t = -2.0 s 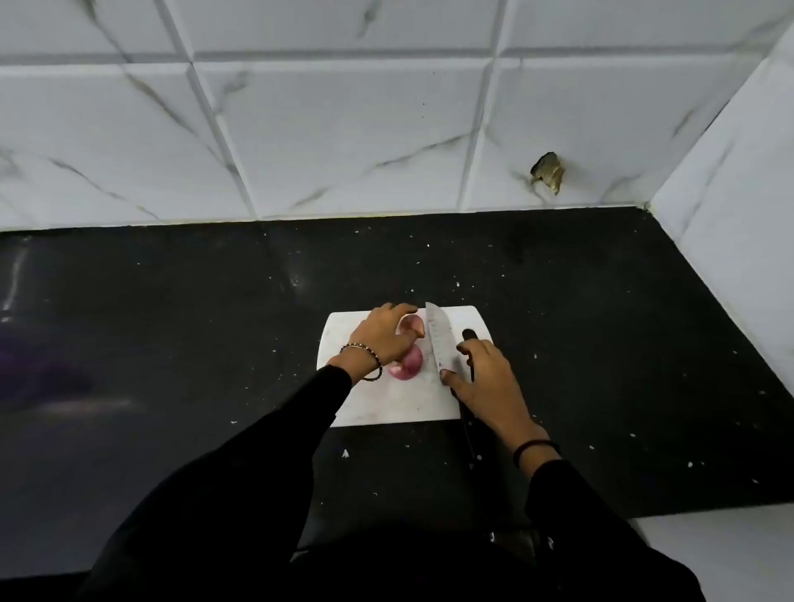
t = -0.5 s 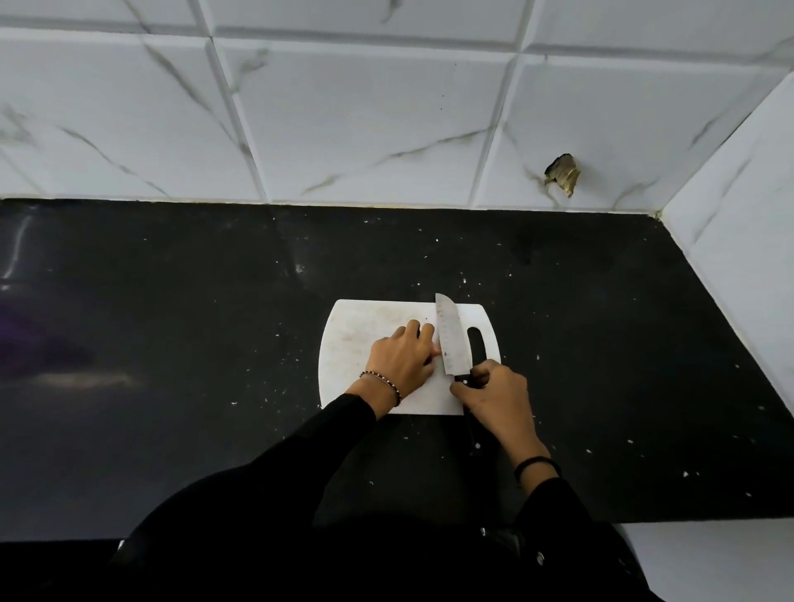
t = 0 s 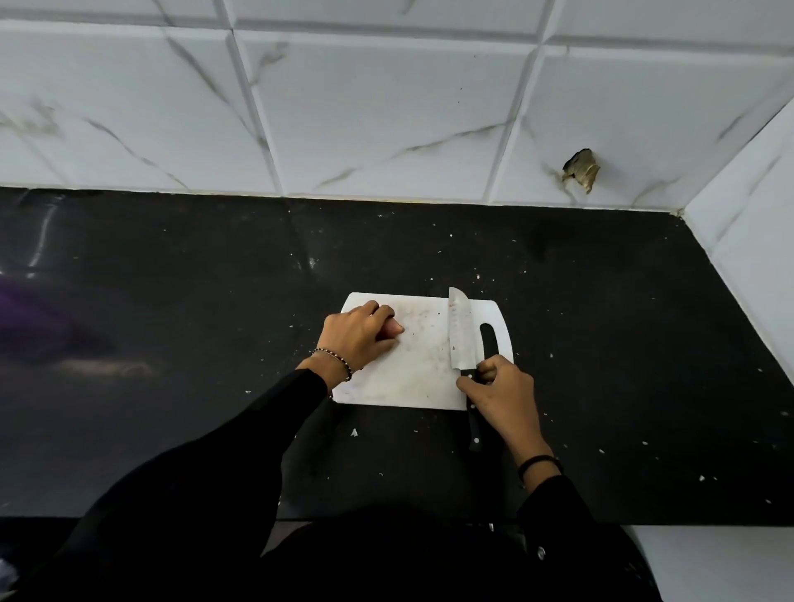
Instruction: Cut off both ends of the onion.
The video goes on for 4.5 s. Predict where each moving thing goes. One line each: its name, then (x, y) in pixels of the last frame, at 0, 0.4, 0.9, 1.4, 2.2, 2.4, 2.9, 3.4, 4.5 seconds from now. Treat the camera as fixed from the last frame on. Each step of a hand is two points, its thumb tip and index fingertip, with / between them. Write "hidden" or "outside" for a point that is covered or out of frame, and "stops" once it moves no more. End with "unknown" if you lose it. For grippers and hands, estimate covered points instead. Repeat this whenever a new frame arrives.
black-handled kitchen knife: (466, 367) (472, 369) (473, 371) (471, 369) (474, 373) (470, 373) (458, 342) (456, 353) (451, 354)
small red onion: (390, 328) (400, 330) (425, 340) (434, 342) stops
left hand: (395, 335)/(387, 313) (408, 340)/(396, 318) (430, 354)/(424, 321) (440, 356)/(431, 328) (433, 347)/(435, 340) (435, 347)/(437, 340) (437, 343)/(439, 345) (439, 344)/(442, 342) (438, 347)/(424, 337)
right hand: (458, 379)/(472, 372) (465, 375)/(480, 370) (471, 365)/(467, 384) (470, 369)/(472, 388) (472, 378)/(474, 394) (467, 377)/(471, 396) (457, 344)/(459, 361) (454, 359)/(455, 371) (453, 372)/(455, 365)

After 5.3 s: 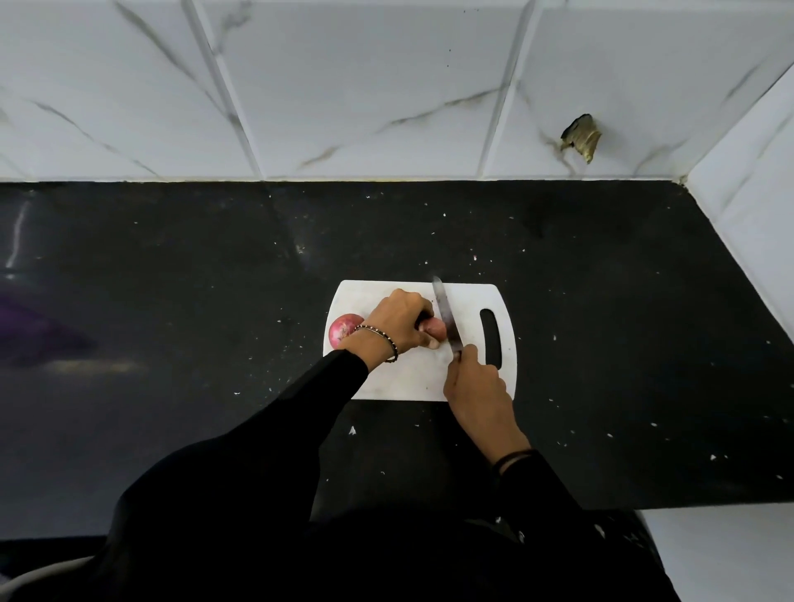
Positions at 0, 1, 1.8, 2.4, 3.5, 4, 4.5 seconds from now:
large piece of papery onion skin: hidden (418, 315) (406, 307) hidden hidden (408, 303) (408, 303)
left hand: (439, 344)/(425, 325) (408, 313)/(412, 311) (395, 301)/(392, 305) (442, 317)/(441, 301) (436, 337)/(434, 315) (442, 338)/(435, 306) (436, 346)/(438, 318)
right hand: (454, 358)/(460, 364) (456, 355)/(460, 361) (456, 353)/(460, 360) (458, 355)/(463, 359) (460, 355)/(464, 359) (458, 353)/(461, 358) (470, 352)/(470, 365)

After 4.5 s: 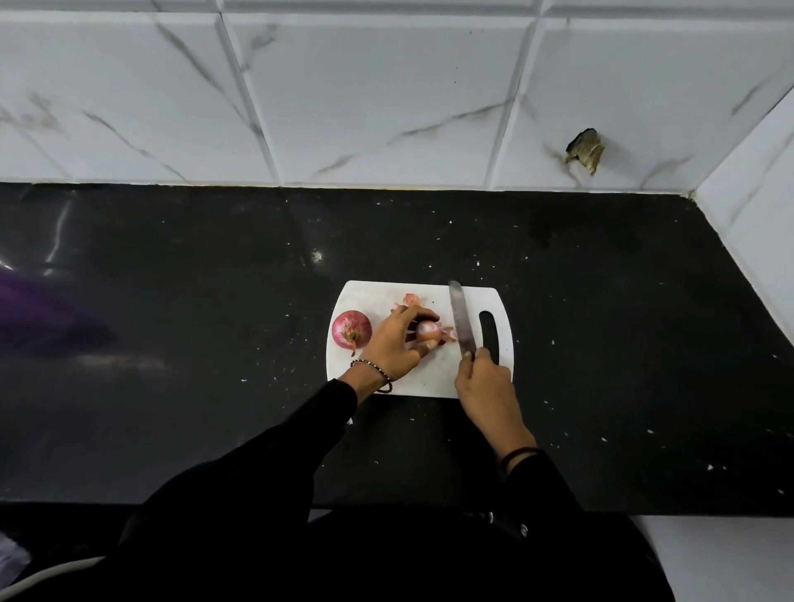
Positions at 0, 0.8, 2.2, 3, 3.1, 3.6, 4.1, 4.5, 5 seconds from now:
black-handled kitchen knife: (468, 349) (462, 360) (452, 365) (447, 360) (446, 360) (444, 347) (443, 354) (446, 364) (445, 353)
left hand: (434, 344)/(437, 317) (430, 354)/(428, 324) (429, 353)/(427, 327) (417, 345)/(425, 330) (418, 345)/(425, 330) (425, 348)/(426, 330) (430, 351)/(427, 331) stops
right hand: (466, 351)/(467, 364) (461, 364)/(458, 387) (452, 369)/(449, 390) (445, 367)/(443, 385) (444, 367)/(442, 384) (439, 357)/(446, 358) (439, 366)/(442, 372) (441, 379)/(445, 387) (441, 370)/(444, 372)

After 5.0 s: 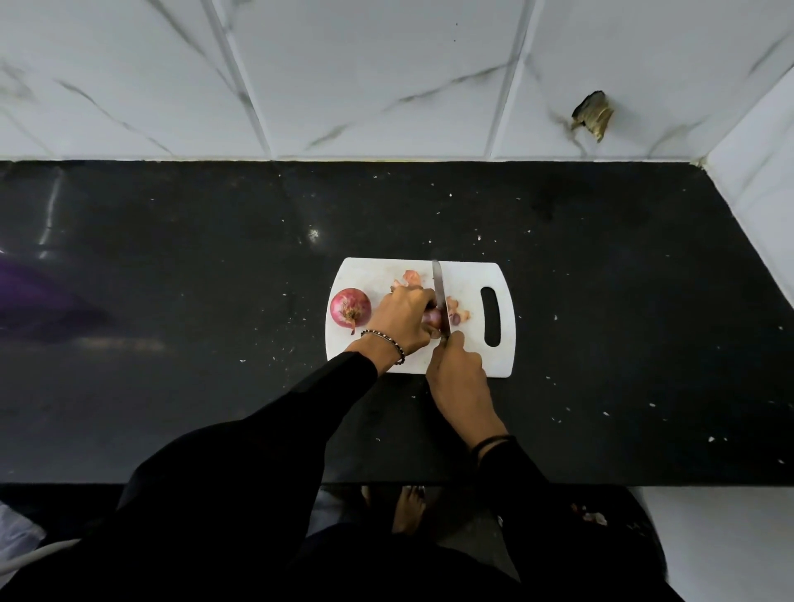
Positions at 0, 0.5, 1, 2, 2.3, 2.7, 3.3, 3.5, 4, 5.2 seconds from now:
black-handled kitchen knife: (445, 330) (447, 356) (446, 348) (453, 349) (445, 346) (441, 331) (440, 331) (441, 332) (442, 332) (450, 334)
small red onion: (432, 318) (431, 318) (427, 317) (424, 320) (424, 320) (426, 319) (425, 320) (422, 320) (419, 324) (393, 334)
left hand: (432, 329)/(431, 309) (429, 328)/(428, 307) (425, 331)/(426, 307) (417, 334)/(425, 306) (421, 333)/(425, 305) (422, 330)/(427, 304) (422, 335)/(426, 309) (421, 336)/(423, 310) (419, 341)/(419, 306) (400, 346)/(395, 316)
right hand: (441, 347)/(445, 349) (442, 372)/(446, 380) (441, 361)/(443, 372) (449, 352)/(446, 374) (441, 355)/(439, 370) (437, 347)/(443, 343) (439, 350)/(446, 342) (438, 348)/(445, 343) (439, 343)/(447, 345) (444, 338)/(448, 350)

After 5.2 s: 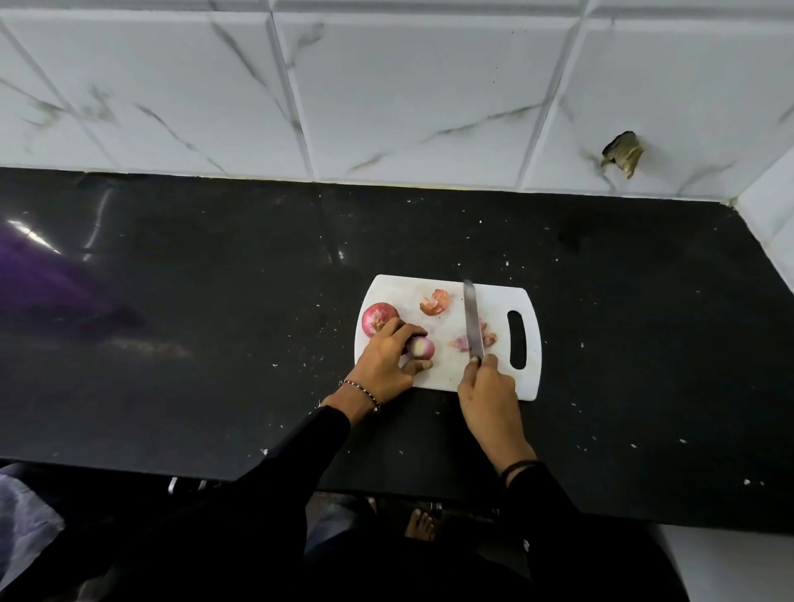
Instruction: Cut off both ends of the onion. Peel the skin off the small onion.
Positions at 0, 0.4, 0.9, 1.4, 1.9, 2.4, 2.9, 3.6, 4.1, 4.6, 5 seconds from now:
black-handled kitchen knife: (476, 353) (465, 344) (461, 329) (507, 334) stops
small red onion: (421, 349) (423, 344) (421, 346) (433, 345) (432, 342) (433, 339) (436, 335) (433, 336) (431, 335) (435, 342) (430, 348)
large piece of papery onion skin: (435, 302) (435, 302) (435, 302) (435, 302) (435, 302) (435, 302) (435, 302) (435, 302) (354, 260) (423, 258) (434, 279)
bunch of onion ends and peel scraps: (480, 338) (485, 333) (485, 333) (485, 333) (485, 333) (477, 328) (440, 278) (429, 291) (431, 298) (434, 305) (457, 312)
left hand: (427, 361)/(423, 332) (434, 360)/(426, 329) (431, 358)/(418, 330) (444, 357)/(431, 329) (443, 354)/(430, 326) (444, 351)/(433, 324) (446, 346)/(435, 321) (443, 348)/(432, 325) (440, 345)/(430, 316) (442, 353)/(430, 326) (439, 359)/(431, 332)
right hand: (471, 356)/(474, 369) (462, 349)/(467, 354) (463, 329)/(469, 326) (509, 333)/(518, 345) (508, 332)/(527, 331) (476, 333)/(469, 317) (437, 280)/(435, 267) (426, 295)/(422, 293) (371, 289)/(359, 281) (418, 278)/(421, 262) (404, 308)/(400, 297)

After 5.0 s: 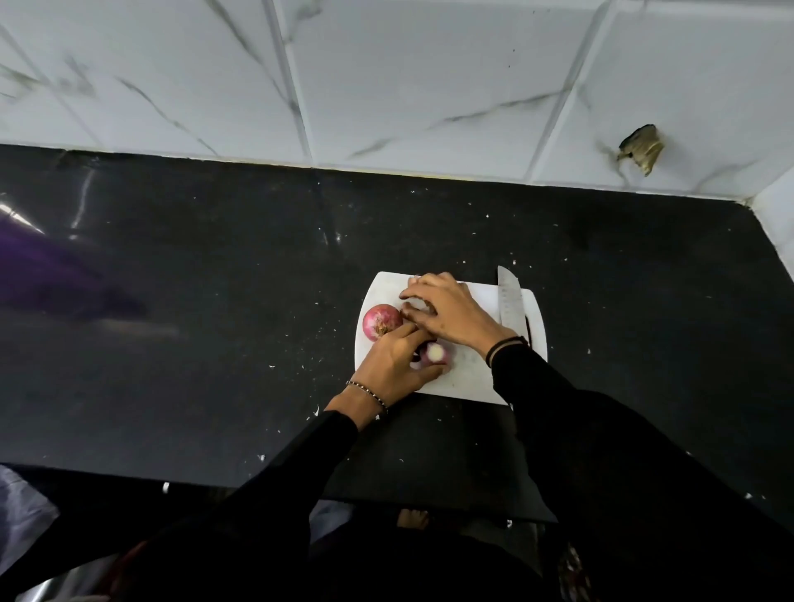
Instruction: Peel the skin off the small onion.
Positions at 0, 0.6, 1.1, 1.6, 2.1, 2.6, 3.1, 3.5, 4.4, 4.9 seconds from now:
black-handled kitchen knife: (515, 330) (515, 330) (515, 330) (515, 330) (515, 330) (518, 350) (483, 347) (472, 342) stops
small red onion: (434, 354) (437, 361) (455, 359) (481, 362) (472, 360) (460, 354) (454, 346) (450, 347) (495, 360) (503, 361)
large piece of papery onion skin: (441, 285) (453, 311) (536, 317) (626, 366) (618, 369) stops
bunch of onion ends and peel scraps: (463, 316) (501, 329) (534, 340) (609, 385) (611, 382) (620, 404) stops
left hand: (443, 366)/(435, 337) (449, 377)/(437, 347) (468, 375)/(455, 345) (489, 378)/(485, 348) (479, 376)/(475, 345) (468, 369)/(461, 340) (463, 363)/(455, 333) (461, 361)/(452, 332) (504, 378)/(498, 345) (515, 375)/(507, 343)
right hand: (407, 310)/(402, 297) (458, 336)/(445, 323) (519, 340)/(521, 334) (597, 391)/(597, 370) (613, 380)/(620, 352) (515, 381)/(534, 384) (476, 377)/(494, 378) (499, 342)/(506, 335) (586, 375)/(594, 366) (518, 348)/(517, 350)

